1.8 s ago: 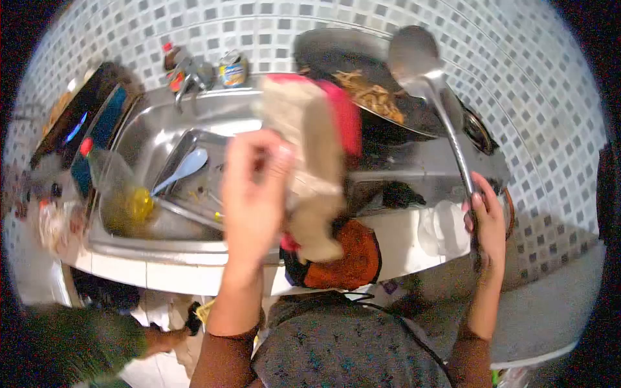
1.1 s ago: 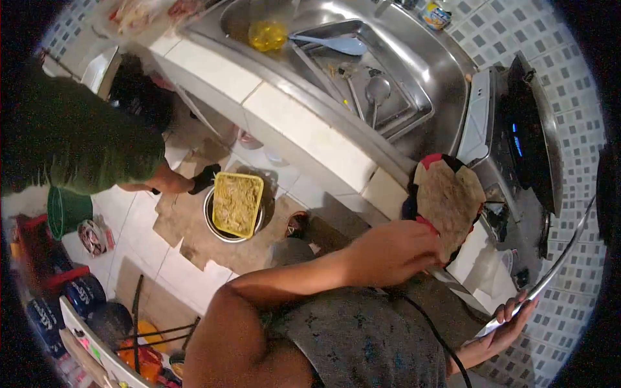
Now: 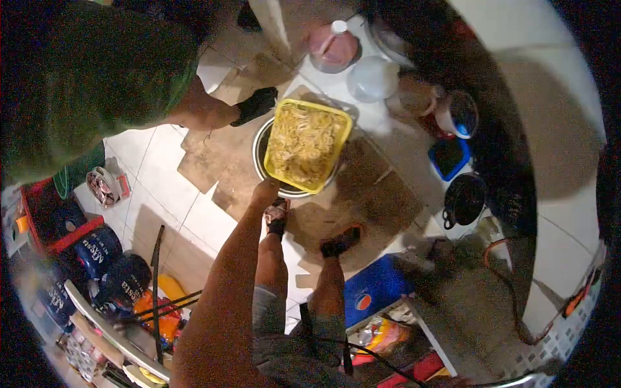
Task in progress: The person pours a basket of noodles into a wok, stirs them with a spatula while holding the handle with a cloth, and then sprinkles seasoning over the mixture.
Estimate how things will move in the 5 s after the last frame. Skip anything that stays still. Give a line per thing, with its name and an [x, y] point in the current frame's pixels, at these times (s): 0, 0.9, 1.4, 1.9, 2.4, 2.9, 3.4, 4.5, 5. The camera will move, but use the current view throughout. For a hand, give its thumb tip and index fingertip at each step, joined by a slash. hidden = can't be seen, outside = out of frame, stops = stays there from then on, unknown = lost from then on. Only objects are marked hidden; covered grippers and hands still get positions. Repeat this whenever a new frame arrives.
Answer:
long metal spatula: [505, 382] [364, 179] [363, 166] [384, 228] [436, 333] [523, 353] hidden hidden hidden
yellow plastic basket: [307, 145] [300, 139] [297, 151] [306, 186] outside hidden hidden hidden hidden
heap of yellow noodles: [306, 145] [305, 141] [301, 158] [311, 204] [269, 238] hidden hidden hidden hidden
left hand: [277, 186]/[276, 186] [274, 150]/[275, 142] [271, 172]/[276, 165] [268, 215]/[271, 193] [167, 346]/[178, 294] unknown
right hand: [489, 375]/[489, 358] [346, 185]/[345, 182] [342, 182]/[338, 181] [359, 242]/[352, 238] [400, 349]/[398, 346] [482, 385]/[484, 374] unknown

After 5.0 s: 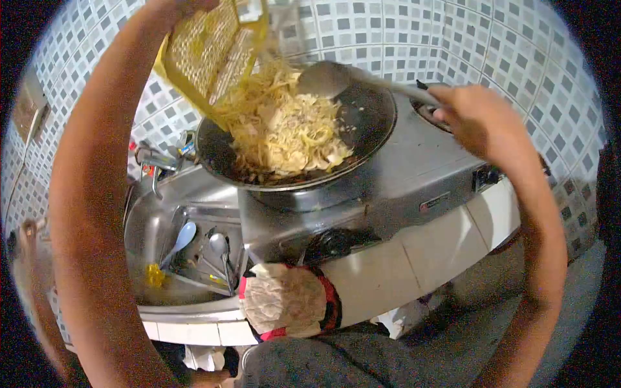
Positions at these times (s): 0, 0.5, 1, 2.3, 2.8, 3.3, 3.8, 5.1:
long metal spatula: [393, 87] [370, 63] [323, 24] [322, 12] [324, 15] [318, 65] [393, 94] [391, 62]
yellow plastic basket: [212, 53] [214, 38] [217, 24] [227, 51] [232, 51] [210, 55] [109, 158] [187, 244]
left hand: [207, 5]/outside [183, 9]/outside [186, 26]/outside [187, 34]/[172, 11] [194, 22]/[182, 11] [149, 33]/[141, 17] [58, 188]/[55, 179] [276, 312]/[283, 300]
right hand: [444, 115]/[444, 104] [443, 112]/[433, 82] [369, 83]/[367, 60] [382, 84]/[376, 47] [388, 83]/[381, 49] [392, 119]/[378, 86] [460, 155]/[454, 129] [452, 109]/[453, 95]

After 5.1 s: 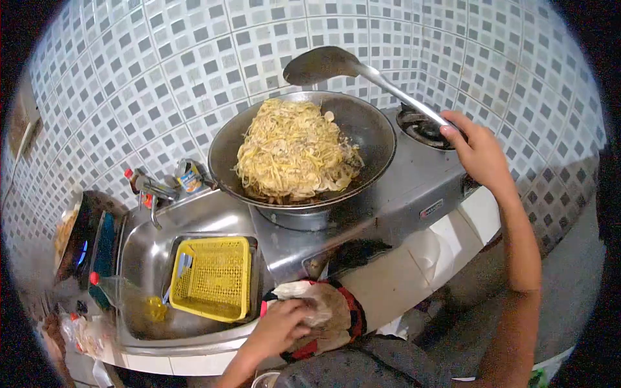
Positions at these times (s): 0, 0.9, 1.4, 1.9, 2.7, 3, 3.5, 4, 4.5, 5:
beige cloth pot holder with pink and black trim: [318, 314] [174, 204] [215, 174] [212, 162] [206, 163] [209, 159] stops
long metal spatula: [398, 93] [350, 105] [359, 146] [422, 133] [407, 150] [411, 124] [373, 143] [411, 141] [352, 149] [358, 86]
left hand: [305, 327]/[311, 315] [149, 206]/[161, 184] [202, 174]/[204, 163] [185, 161]/[201, 148] [185, 159]/[190, 152] [184, 154]/[194, 150] [182, 153]/[199, 150] [183, 153]/[197, 149] [184, 151]/[199, 146] [183, 152]/[200, 152]
right hand: [447, 128]/[446, 117] [398, 129]/[389, 109] [423, 189]/[406, 154] [491, 173]/[476, 145] [447, 175]/[443, 154] [456, 152]/[448, 131] [423, 174]/[410, 150] [490, 193]/[469, 158] [382, 164]/[371, 147] [375, 91]/[376, 88]

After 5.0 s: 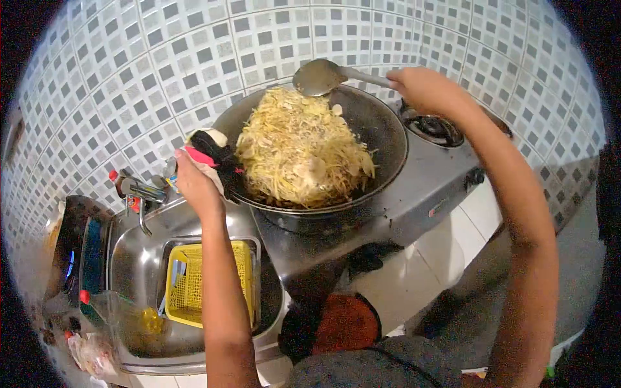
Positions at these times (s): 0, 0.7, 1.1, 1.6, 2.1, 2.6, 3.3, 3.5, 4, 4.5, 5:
beige cloth pot holder with pink and black trim: [209, 156] [208, 155] [210, 155] [209, 157] [206, 154] [194, 157] [206, 169] stops
long metal spatula: [376, 81] [346, 90] [422, 115] [468, 144] [374, 152] [410, 80] [274, 94] [310, 106] [298, 125] [403, 112] [434, 146]
heap of yellow noodles: [301, 148] [304, 153] [314, 161] [306, 158] [288, 146] [298, 144] [289, 147] [296, 153] [302, 164] [316, 156] [312, 155]
left hand: [177, 151]/[197, 150] [177, 155]/[197, 148] [179, 152]/[196, 146] [177, 152]/[195, 146] [182, 148]/[195, 143] [170, 169]/[190, 147] [189, 163]/[203, 152] [188, 162]/[198, 152] [189, 162]/[196, 156] [189, 161]/[196, 153] [183, 162]/[195, 146]
right hand: [396, 87]/[395, 83] [374, 96]/[356, 80] [488, 152]/[471, 122] [533, 199]/[524, 167] [426, 175]/[405, 151] [438, 90]/[426, 76] [304, 95]/[286, 90] [312, 112]/[297, 103] [323, 130]/[313, 122] [452, 128]/[434, 110] [489, 180]/[477, 163]

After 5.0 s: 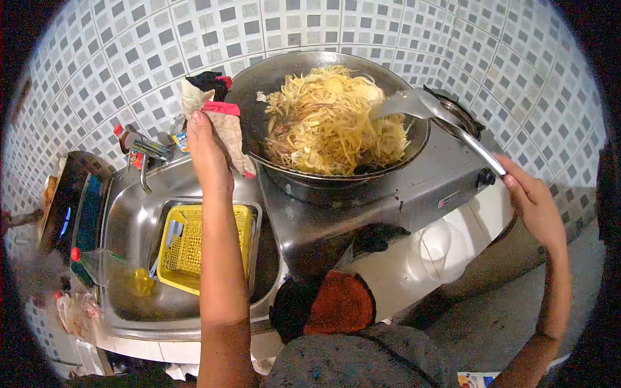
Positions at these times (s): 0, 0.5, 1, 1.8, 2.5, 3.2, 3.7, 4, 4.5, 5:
long metal spatula: [459, 133] [408, 101] [433, 111] [481, 119] [437, 97] [444, 133] [382, 46] [378, 60] [356, 72] [376, 60]
heap of yellow noodles: [332, 121] [334, 124] [335, 119] [368, 121] [352, 119] [355, 121] [323, 119] [323, 120] [318, 119] [307, 113]
left hand: [194, 113]/[208, 99] [196, 111]/[210, 99] [196, 112]/[203, 100] [199, 109]/[205, 100] [199, 112]/[205, 103] [201, 111]/[206, 101] [203, 115]/[206, 104] [202, 122]/[206, 113] [211, 130]/[207, 115] [207, 131]/[210, 121]
right hand: [509, 178]/[499, 159] [444, 119]/[431, 108] [471, 129]/[459, 121] [526, 147]/[511, 120] [483, 125]/[463, 102] [481, 158]/[473, 139] [399, 59]/[405, 59] [392, 66]/[402, 67] [360, 70]/[378, 72] [407, 70]/[406, 64]

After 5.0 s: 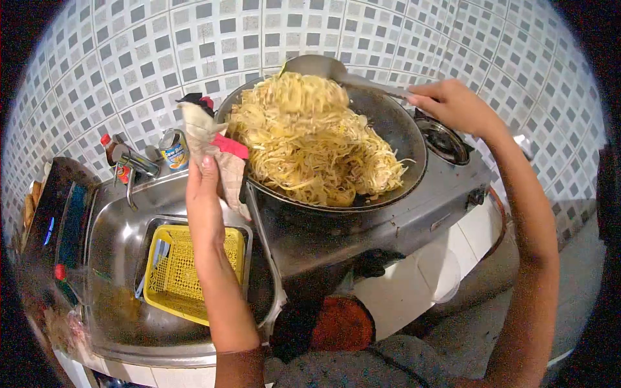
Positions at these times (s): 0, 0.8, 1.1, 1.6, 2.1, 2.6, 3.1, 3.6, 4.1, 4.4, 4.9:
long metal spatula: [383, 88] [475, 183] [423, 148] [429, 72] [313, 68] [360, 112] [441, 120] [479, 162] [412, 165] [444, 173] [393, 134]
heap of yellow noodles: [310, 139] [320, 147] [304, 140] [304, 135] [302, 138] [325, 149] [332, 149] [335, 149] [330, 146] [342, 149] [340, 148]
right hand: [415, 101]/[412, 93] [519, 212]/[511, 185] [458, 172]/[444, 150] [448, 83]/[442, 71] [324, 65]/[332, 67] [391, 116]/[368, 108] [490, 146]/[473, 127] [525, 197]/[510, 180] [446, 185]/[435, 168] [474, 188]/[460, 172] [420, 156]/[402, 133]

